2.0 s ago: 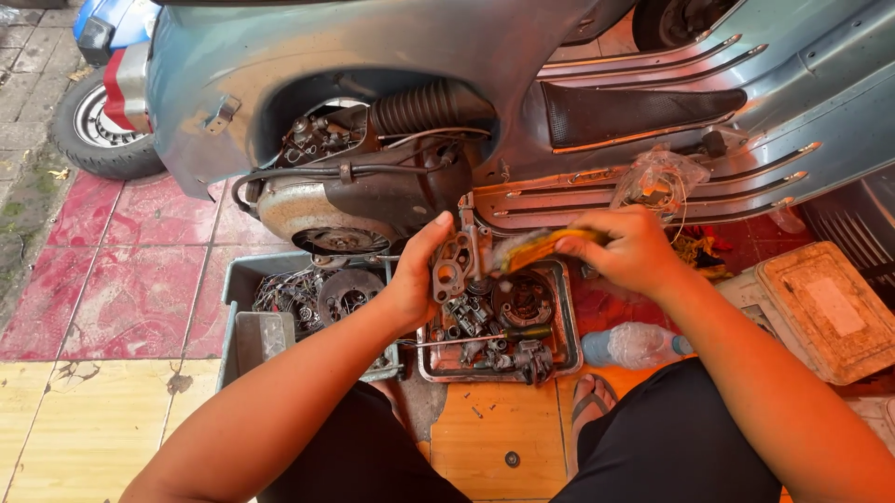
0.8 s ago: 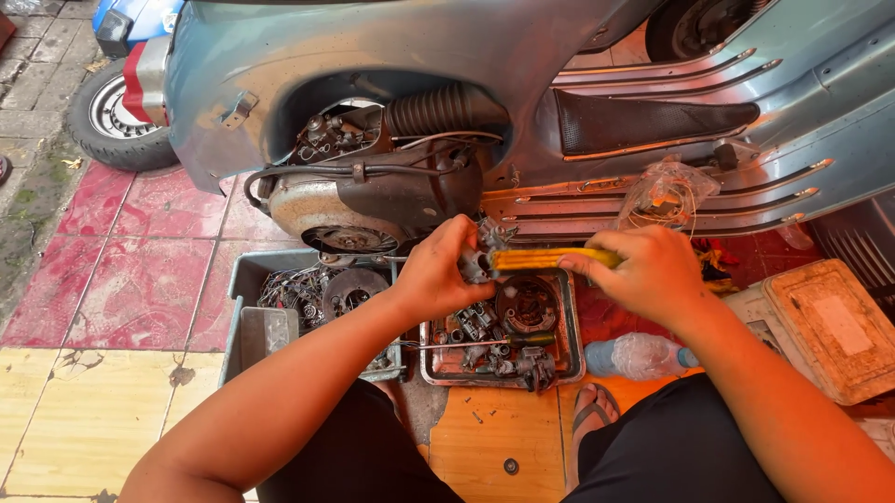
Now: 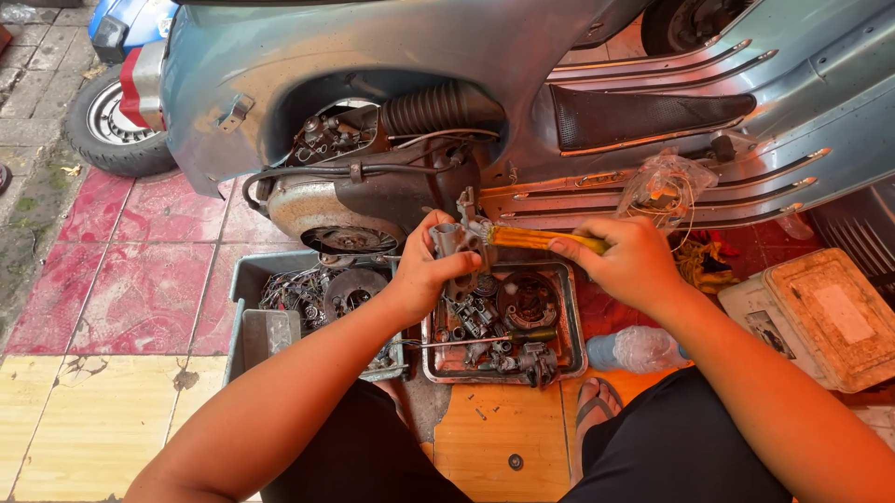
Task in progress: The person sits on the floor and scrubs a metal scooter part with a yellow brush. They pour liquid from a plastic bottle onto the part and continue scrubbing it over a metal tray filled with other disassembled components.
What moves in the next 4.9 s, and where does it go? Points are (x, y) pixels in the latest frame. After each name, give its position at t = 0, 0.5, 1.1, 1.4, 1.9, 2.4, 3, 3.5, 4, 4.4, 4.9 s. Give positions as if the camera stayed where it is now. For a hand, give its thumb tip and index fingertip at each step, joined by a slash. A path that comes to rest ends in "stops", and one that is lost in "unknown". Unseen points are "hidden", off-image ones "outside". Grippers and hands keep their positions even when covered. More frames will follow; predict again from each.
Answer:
grey metal carburetor body: (463, 239) (457, 246) (466, 251) (470, 258) (473, 257) (464, 259) (468, 261) (472, 262) (464, 253) (476, 277) (479, 251)
yellow wire brush: (550, 240) (560, 225) (542, 258) (538, 263) (570, 228) (528, 279) (561, 266) (544, 273) (574, 226) (550, 254) (556, 247)
left hand: (478, 257)/(454, 240) (472, 241)/(452, 241) (445, 211)/(449, 238) (458, 221)/(488, 231) (452, 208)/(470, 248) (436, 209)/(464, 247) (458, 226)/(471, 251) (466, 225)/(476, 254) (461, 214)/(472, 235) (493, 305)/(468, 258) (494, 285)/(469, 240)
right hand: (555, 239)/(571, 246) (566, 224)/(584, 229) (547, 262)/(575, 255) (540, 261)/(562, 257) (567, 232)/(582, 236) (529, 286)/(556, 263) (569, 265)/(599, 244) (539, 280)/(570, 254) (569, 231)/(601, 221) (554, 256)/(576, 261) (559, 247)/(583, 262)

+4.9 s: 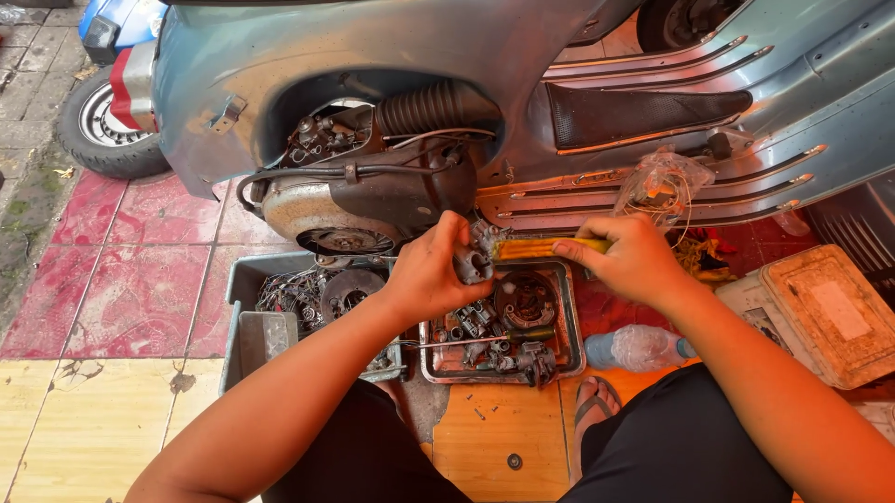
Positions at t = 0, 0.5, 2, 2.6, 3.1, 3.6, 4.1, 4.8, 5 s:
grey metal carburetor body: (477, 251) (504, 267) (492, 255) (505, 311) (499, 292) (489, 265) (457, 234) (467, 264) (465, 265)
yellow wire brush: (554, 247) (545, 232) (536, 227) (534, 248) (500, 297) (543, 240) (548, 238) (555, 243) (541, 266)
left hand: (492, 286)/(467, 241) (500, 283)/(494, 276) (504, 276)/(482, 233) (513, 341)/(502, 297) (513, 318)/(501, 285) (494, 287)/(486, 238) (465, 251)/(447, 220) (471, 258)/(464, 262) (459, 268)/(453, 278)
right hand: (557, 247)/(581, 262) (524, 261)/(524, 267) (516, 279)/(518, 254) (542, 287)/(529, 294) (538, 321)/(507, 320) (555, 265)/(549, 253) (573, 240)/(564, 226) (565, 243)/(575, 234) (544, 267)/(557, 252)

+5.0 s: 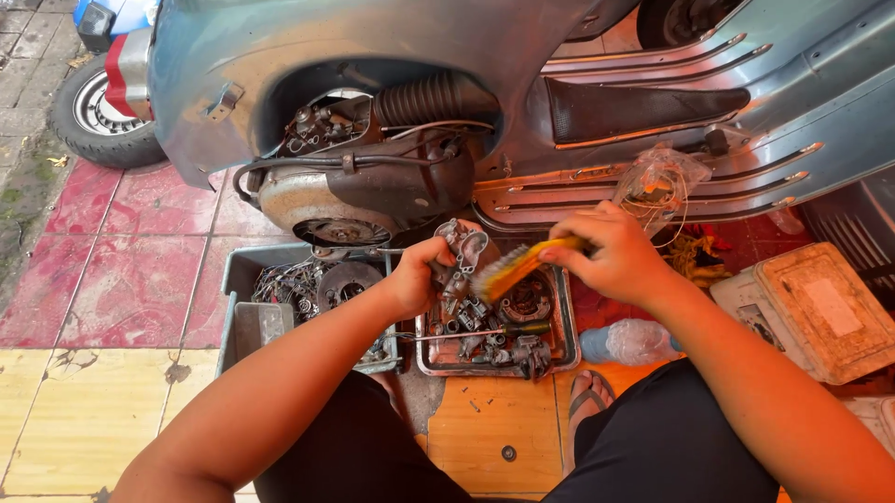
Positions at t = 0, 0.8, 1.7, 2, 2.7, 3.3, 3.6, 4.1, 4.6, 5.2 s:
grey metal carburetor body: (460, 256) (467, 263) (479, 262) (465, 247) (465, 248) (463, 245) (463, 244) (459, 248) stops
yellow wire brush: (536, 257) (568, 218) (557, 251) (552, 245) (554, 241) (549, 244) (560, 231) (546, 239) (542, 248) (547, 241)
left hand: (454, 259)/(448, 269) (468, 268)/(497, 246) (470, 272)/(480, 243) (461, 255)/(460, 232) (469, 257)/(463, 228) (465, 254)/(458, 226) (464, 255)/(455, 226) (467, 267)/(452, 233) (475, 258)/(453, 238) (472, 267)/(448, 244)
right hand: (539, 258)/(552, 243) (576, 220)/(594, 206) (555, 258)/(573, 244) (557, 247)/(575, 248) (562, 242)/(585, 242) (556, 246)/(586, 242) (562, 234)/(593, 229) (558, 246)/(545, 238) (526, 250)/(521, 248) (534, 245)/(528, 242)

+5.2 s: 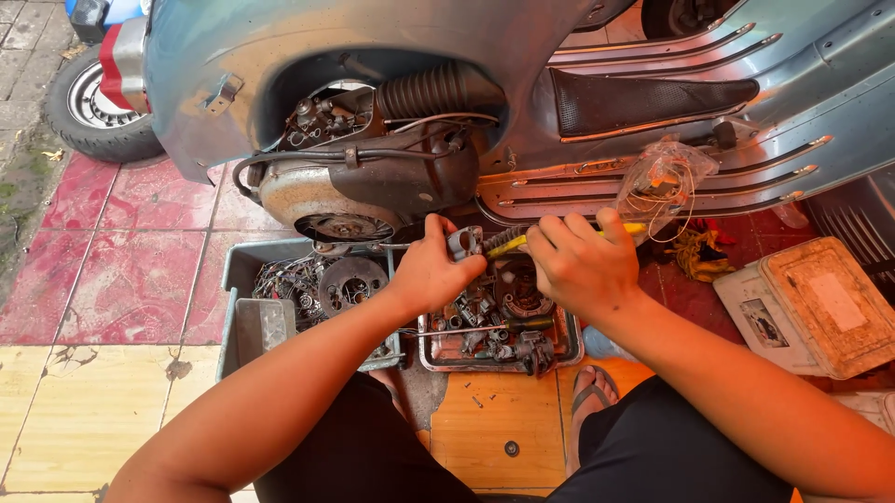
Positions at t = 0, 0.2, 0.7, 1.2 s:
yellow wire brush: (559, 235) (560, 253) (526, 247) (530, 265)
right hand: (545, 239)/(539, 236) (535, 254)/(543, 250) (520, 260)/(514, 257) (528, 261)/(531, 279)

